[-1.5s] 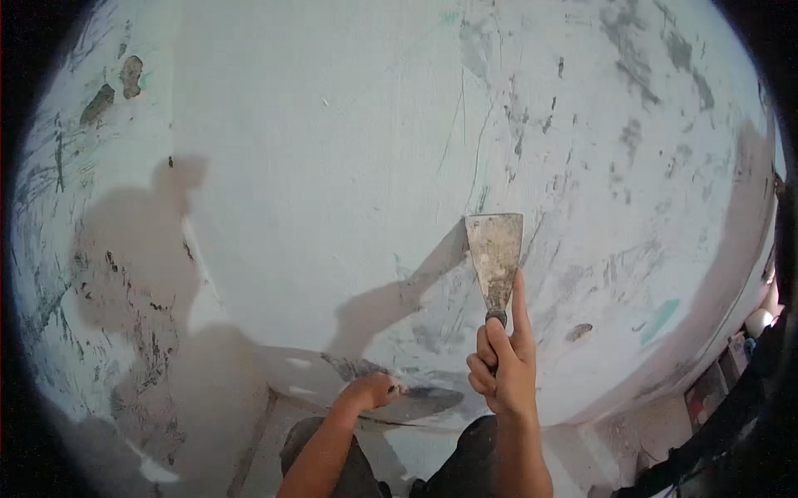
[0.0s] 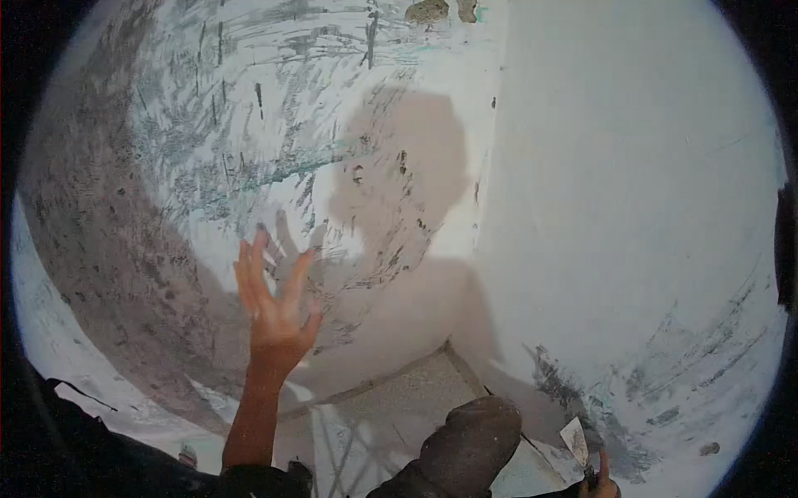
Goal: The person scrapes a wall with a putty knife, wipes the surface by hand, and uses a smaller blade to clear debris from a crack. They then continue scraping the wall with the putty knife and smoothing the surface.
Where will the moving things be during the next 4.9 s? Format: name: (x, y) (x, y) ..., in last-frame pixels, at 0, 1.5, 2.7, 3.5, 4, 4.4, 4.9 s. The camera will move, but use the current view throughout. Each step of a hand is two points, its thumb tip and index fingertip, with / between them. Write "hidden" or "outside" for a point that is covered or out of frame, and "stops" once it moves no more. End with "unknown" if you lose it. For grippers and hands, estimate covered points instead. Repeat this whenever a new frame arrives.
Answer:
metal putty knife with black handle: (583, 461) (728, 378) (720, 365) (720, 377) (717, 372) (719, 366) (726, 367)
left hand: (305, 300)/(310, 260) (710, 372)/(748, 339) (719, 362)/(754, 330) (717, 365)/(755, 338) (715, 362)/(752, 341) (719, 356)/(755, 335) (728, 351)/(762, 328)
right hand: (584, 479)/(601, 456) (702, 421)/(738, 387) (708, 395)/(722, 371) (706, 405)/(722, 377) (704, 398)/(718, 372) (706, 391)/(717, 368) (711, 398)/(724, 369)

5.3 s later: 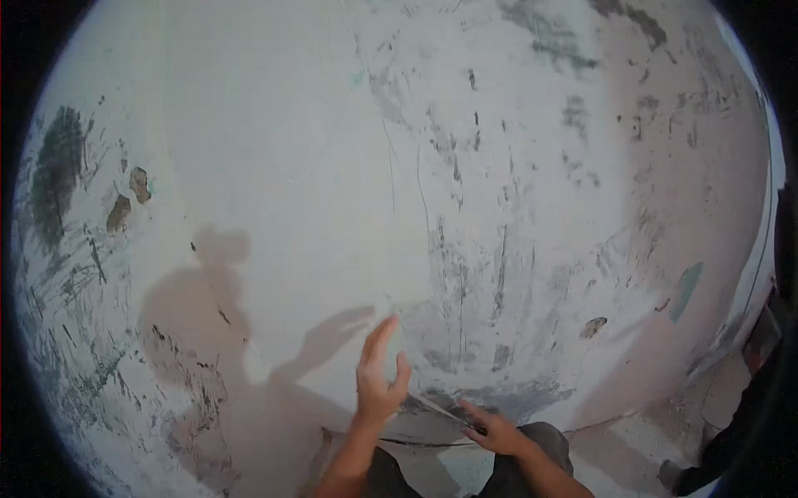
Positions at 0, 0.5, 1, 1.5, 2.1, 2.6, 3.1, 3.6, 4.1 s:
metal putty knife with black handle: (449, 415) (452, 435) (446, 442) (451, 444) (458, 448) (462, 447) (441, 430) (425, 424) (426, 431)
left hand: (401, 356)/(393, 322) (460, 445)/(456, 425) (447, 445)/(443, 442) (448, 452)/(450, 440) (454, 456)/(454, 447) (457, 454)/(461, 444) (447, 463)/(457, 446) (422, 432)/(428, 417) (430, 438)/(437, 425)
right hand: (465, 427)/(463, 395) (467, 446)/(458, 427) (453, 351)/(448, 338) (459, 285)/(451, 266) (462, 283)/(453, 268) (452, 339)/(429, 319) (400, 382)/(335, 345) unknown

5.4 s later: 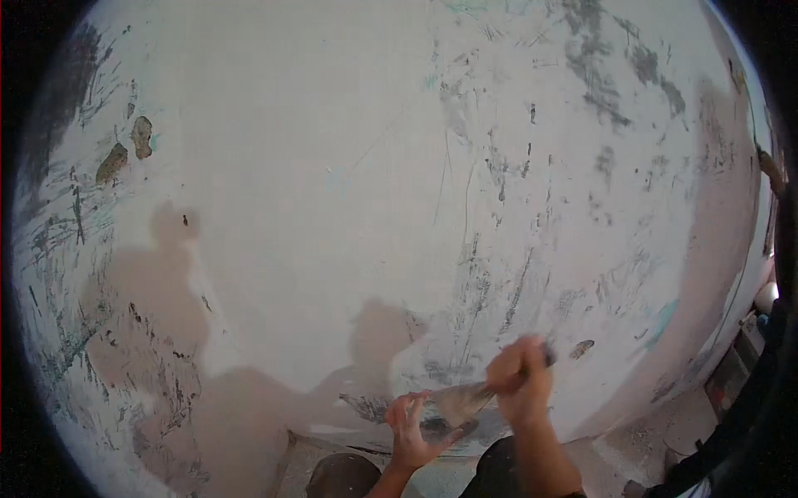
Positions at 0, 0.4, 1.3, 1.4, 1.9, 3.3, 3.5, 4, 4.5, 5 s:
metal putty knife with black handle: (489, 387) (586, 196) (548, 236) (541, 247) (552, 294) (529, 290) (543, 302) (529, 290) stops
left hand: (459, 428)/(427, 396) (442, 417)/(432, 400) (446, 424)/(447, 418) stops
right hand: (531, 339)/(516, 366) (674, 167)/(650, 216) (623, 250)/(590, 277) (604, 269)/(575, 290) (649, 320)/(601, 340) (612, 303)/(583, 333) (612, 313)/(581, 340) (610, 306)/(580, 333) (606, 314)/(576, 338) (615, 310)/(582, 337)

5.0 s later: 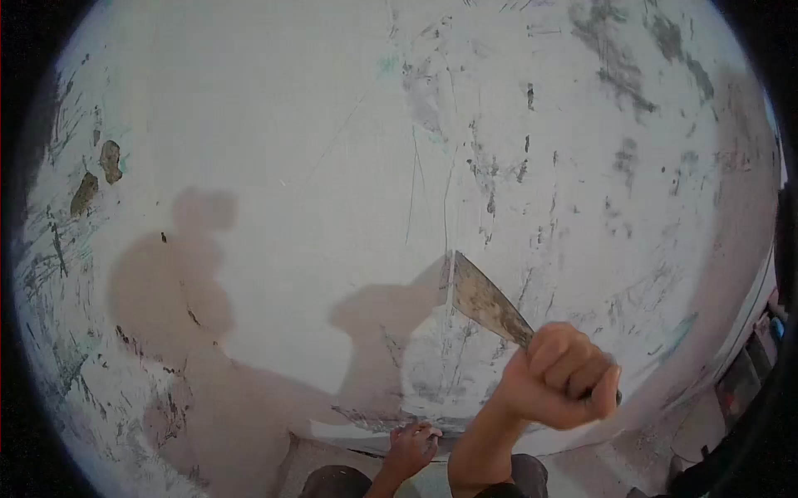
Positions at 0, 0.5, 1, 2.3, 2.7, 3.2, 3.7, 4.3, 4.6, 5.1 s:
metal putty knife with black handle: (521, 334) (528, 332) (539, 338) (568, 330) (569, 331) (556, 339) (570, 335) (553, 307) (554, 309) (548, 305)
right hand: (624, 376)/(579, 398) (626, 369)/(584, 393) (633, 367)/(590, 394) (648, 353)/(604, 375) (652, 353)/(609, 379) (635, 359)/(591, 382) (657, 361)/(611, 385) (657, 331)/(612, 366) (656, 330)/(611, 362) (649, 324)/(607, 354)

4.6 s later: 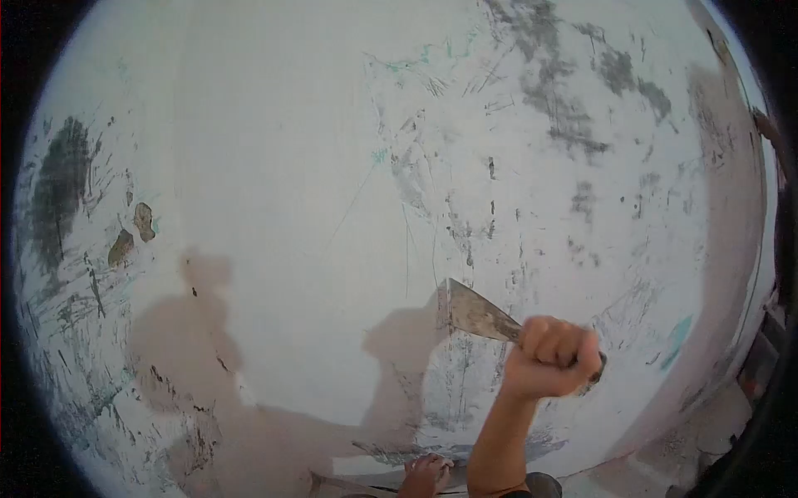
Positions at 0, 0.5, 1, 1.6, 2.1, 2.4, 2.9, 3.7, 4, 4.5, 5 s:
metal putty knife with black handle: (516, 332) (514, 331) (504, 331) (531, 340) (526, 340) (551, 381) (495, 438) (454, 454) (466, 495) (460, 485) (475, 367)
left hand: (446, 469)/(442, 463) (448, 474)/(447, 465) (447, 474)/(447, 464) (458, 472)/(461, 465) (460, 468)/(461, 462) (462, 468)/(462, 463) (463, 476)/(464, 468) (406, 448)/(412, 450) (429, 459)/(434, 456) (442, 467)/(438, 453) (473, 358)/(481, 306)
right hand: (604, 338)/(573, 370) (599, 335)/(572, 363) (600, 339)/(571, 370) (609, 345)/(577, 370) (589, 335)/(562, 365) (640, 400)/(604, 419) (539, 438)/(517, 460) (484, 443)/(486, 443) outside/(482, 494) outside/(480, 478) (477, 394)/(497, 353)

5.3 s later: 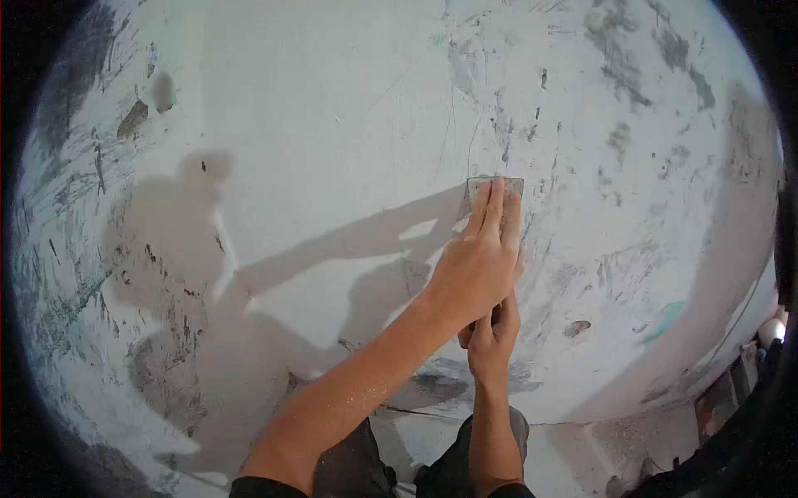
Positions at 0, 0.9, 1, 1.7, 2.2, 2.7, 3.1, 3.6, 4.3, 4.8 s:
metal putty knife with black handle: (491, 261) (485, 260) (483, 256) (485, 259) (483, 253) (492, 276) (425, 377) (411, 406) (416, 426) (415, 426)
left hand: (516, 251)/(511, 197) (497, 241)/(499, 192) (498, 240)/(500, 193) (501, 233)/(502, 187) (498, 228)/(499, 179) (486, 255)/(490, 196) (427, 378)/(415, 351) (410, 423)/(412, 393) (410, 434)/(405, 427) (411, 435)/(407, 427)
right hand: (484, 291)/(484, 271) (476, 284)/(498, 254) (477, 285)/(496, 254) (481, 280)/(501, 248) (481, 280)/(501, 247) (479, 315)/(503, 279) (434, 393)/(431, 369) (430, 415)/(422, 392) (427, 427)/(414, 402) (427, 425)/(416, 399)

